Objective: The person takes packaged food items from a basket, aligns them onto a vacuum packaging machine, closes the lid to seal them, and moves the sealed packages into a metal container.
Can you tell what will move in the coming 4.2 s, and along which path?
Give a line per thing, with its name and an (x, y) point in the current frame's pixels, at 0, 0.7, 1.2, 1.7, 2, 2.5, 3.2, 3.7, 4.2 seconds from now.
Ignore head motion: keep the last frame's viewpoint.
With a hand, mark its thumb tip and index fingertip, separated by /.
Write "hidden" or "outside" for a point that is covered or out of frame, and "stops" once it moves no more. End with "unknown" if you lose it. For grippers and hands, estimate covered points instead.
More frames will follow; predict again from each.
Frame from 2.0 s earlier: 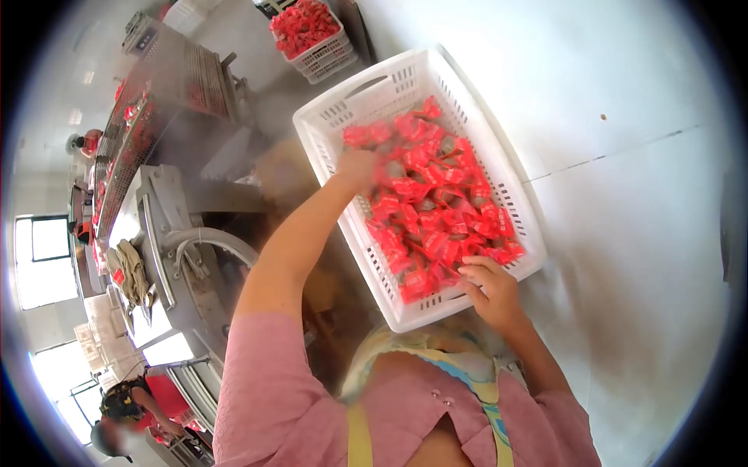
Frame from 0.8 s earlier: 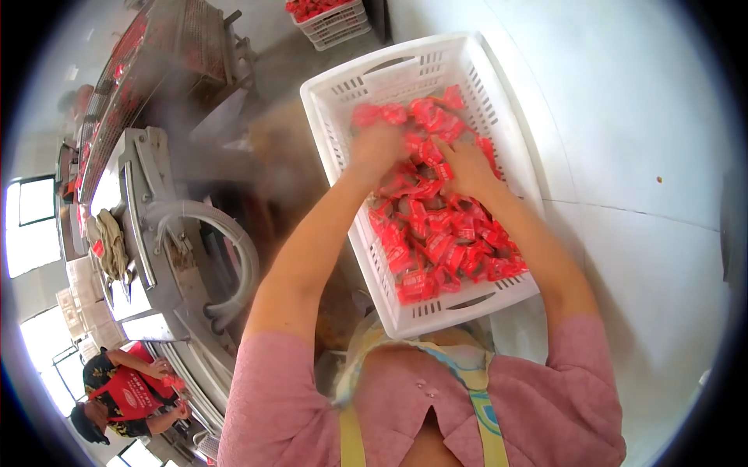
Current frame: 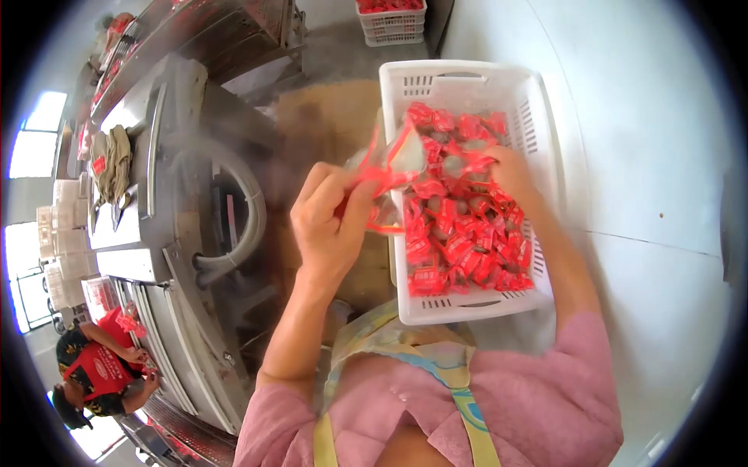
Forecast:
red and clear food packet: (386, 169) (173, 365) (184, 369) (210, 382) (215, 382) (204, 376) (215, 392) (215, 394) (222, 398)
red and clear food packet: (404, 154) (168, 363) (184, 368) stops
red and clear food packet: hidden (166, 332) (168, 349) stops
red and clear food packet: hidden (181, 326) (170, 346) (174, 340) stops
red and clear food packet: hidden (160, 314) (160, 339) (160, 332) stops
left hand: (365, 183)/(367, 182) (162, 392)/(160, 391) (183, 385)/(177, 383) (186, 400)/(191, 395) (190, 392)/(202, 399) (194, 393)/(202, 392) (207, 412)/(210, 413) (208, 411)/(213, 411) (218, 422)/(213, 418)
right hand: (492, 164)/(478, 153) (155, 321)/(153, 320) (164, 347)/(160, 346) (174, 395)/(169, 391) (202, 397)/(210, 398) (178, 387)/(194, 391) (206, 406)/(207, 406) (204, 413)/(206, 412) (211, 407)/(213, 402)

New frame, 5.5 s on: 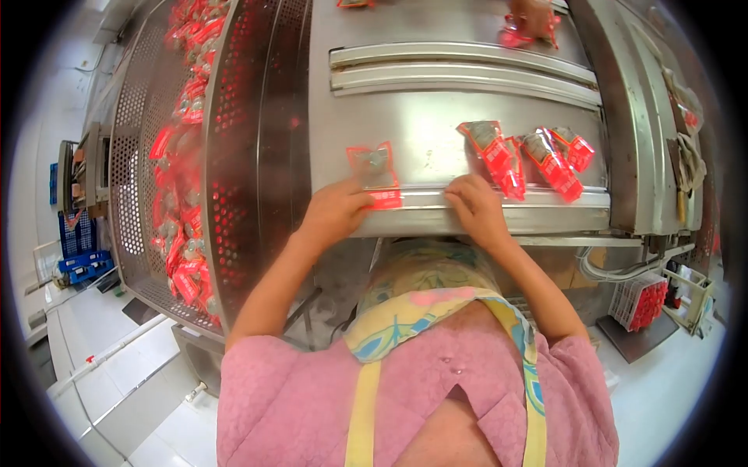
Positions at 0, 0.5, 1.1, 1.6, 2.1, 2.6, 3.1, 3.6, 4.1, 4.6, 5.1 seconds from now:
red and clear food packet: (487, 147) (481, 146) (439, 156) (435, 162) (435, 166) stops
red and clear food packet: (512, 175) (512, 175) (512, 175) (512, 175) (501, 153) (488, 161) (486, 160) (482, 155) (484, 152) (486, 156) (488, 157)
left hand: (367, 211)/(369, 201) (479, 153)/(476, 155) (420, 175)/(414, 155) (409, 176)/(405, 151) (422, 201)/(423, 189) (492, 164)/(488, 170) (478, 170)/(469, 156) (465, 167)/(464, 136) (465, 169)/(465, 130) (459, 165)/(466, 135) (460, 173)/(465, 141)
right hand: (451, 196)/(453, 192) (494, 199)/(494, 195) (461, 163)/(468, 168) (458, 176)/(467, 178) (497, 169)/(506, 148) (503, 156)/(507, 166) (506, 167)/(509, 174) (501, 167)/(507, 173) (498, 172)/(504, 169) (506, 180)/(511, 175) (508, 179)/(516, 177)

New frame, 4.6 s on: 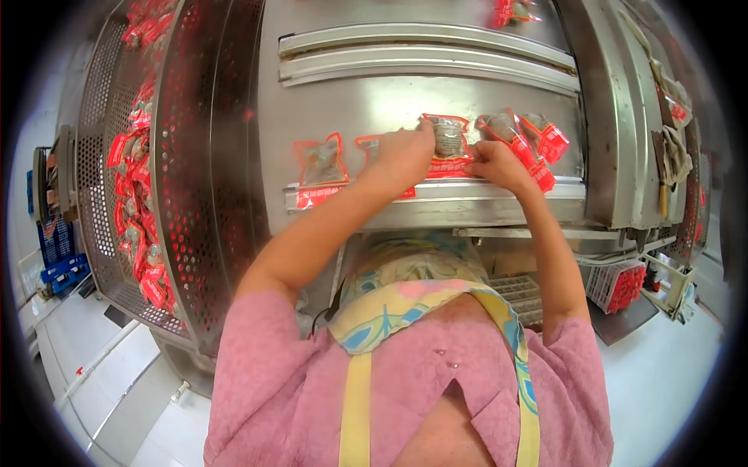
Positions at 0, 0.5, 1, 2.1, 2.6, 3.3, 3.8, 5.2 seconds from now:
red and clear food packet: (446, 145) (446, 146) (442, 155) (457, 161) stops
red and clear food packet: (506, 135) (506, 135) (506, 135) (522, 136) (516, 143) (512, 161) (526, 159) (549, 155)
red and clear food packet: (540, 175) (540, 175) (540, 175) (537, 155) (541, 146) (541, 146) (540, 146) (532, 150)
left hand: (416, 155)/(423, 123) (416, 165)/(422, 129) (428, 147)/(409, 133) (508, 143)/(502, 150) (487, 155)/(483, 143) (474, 155)/(469, 150) (496, 198)/(506, 181) (518, 160)/(516, 131)
right hand: (469, 170)/(475, 165) (471, 170)/(480, 167) (462, 168)/(468, 169) (532, 173)/(530, 173) (514, 157)/(520, 162) (514, 169)/(518, 170) (560, 154)/(565, 156) (544, 165)/(549, 169)

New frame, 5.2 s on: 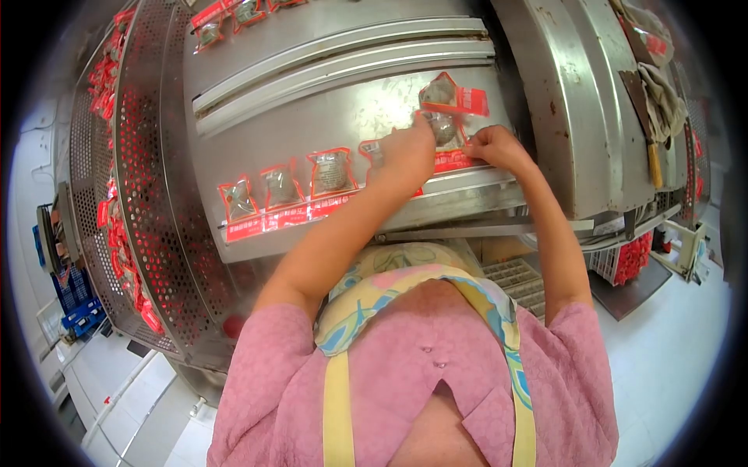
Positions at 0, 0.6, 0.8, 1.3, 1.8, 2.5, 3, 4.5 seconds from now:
red and clear food packet: (445, 139) (447, 148) (447, 154) (476, 150) (476, 143) (484, 148) (490, 148) (490, 148)
red and clear food packet: (451, 96) (451, 96) (451, 96) (451, 96) (451, 96) (440, 97) (449, 107) (444, 146)
left hand: (425, 156)/(417, 124) (423, 158)/(414, 138) (421, 152)/(415, 140) (452, 153)/(446, 122) (487, 179)/(490, 169) (498, 191)/(505, 185) (491, 171)/(482, 163) (421, 151)/(417, 135)
right hand: (467, 152)/(476, 154) (471, 154)/(480, 157) (471, 155)/(479, 157) (500, 153)/(505, 146) (502, 152)/(509, 143) (475, 81)/(486, 89) (456, 97)/(470, 109) (468, 158)/(473, 155)

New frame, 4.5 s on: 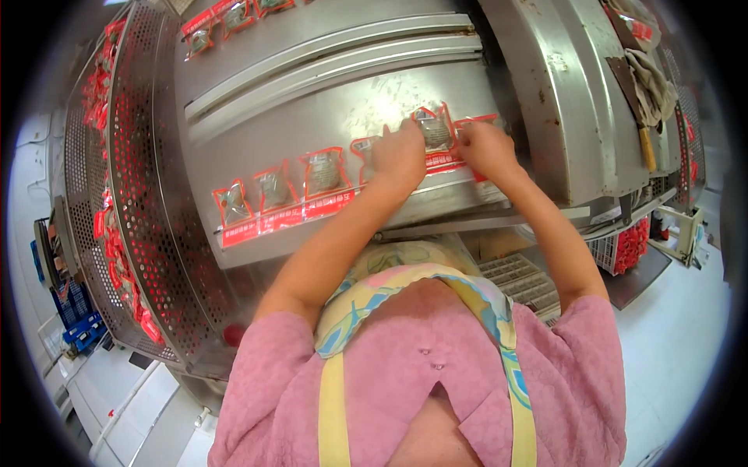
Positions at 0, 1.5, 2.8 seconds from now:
red and clear food packet: (479, 131) (508, 157) (609, 202)
red and clear food packet: (436, 137) (458, 161) (594, 213)
steel vacuum machine lid: (588, 93) (588, 93) (605, 77)
left hand: (414, 147)/(409, 131) (448, 207)/(459, 190) (634, 239)/(653, 221)
right hand: (461, 151)/(466, 148) (493, 185)/(493, 174) (668, 223)/(678, 204)

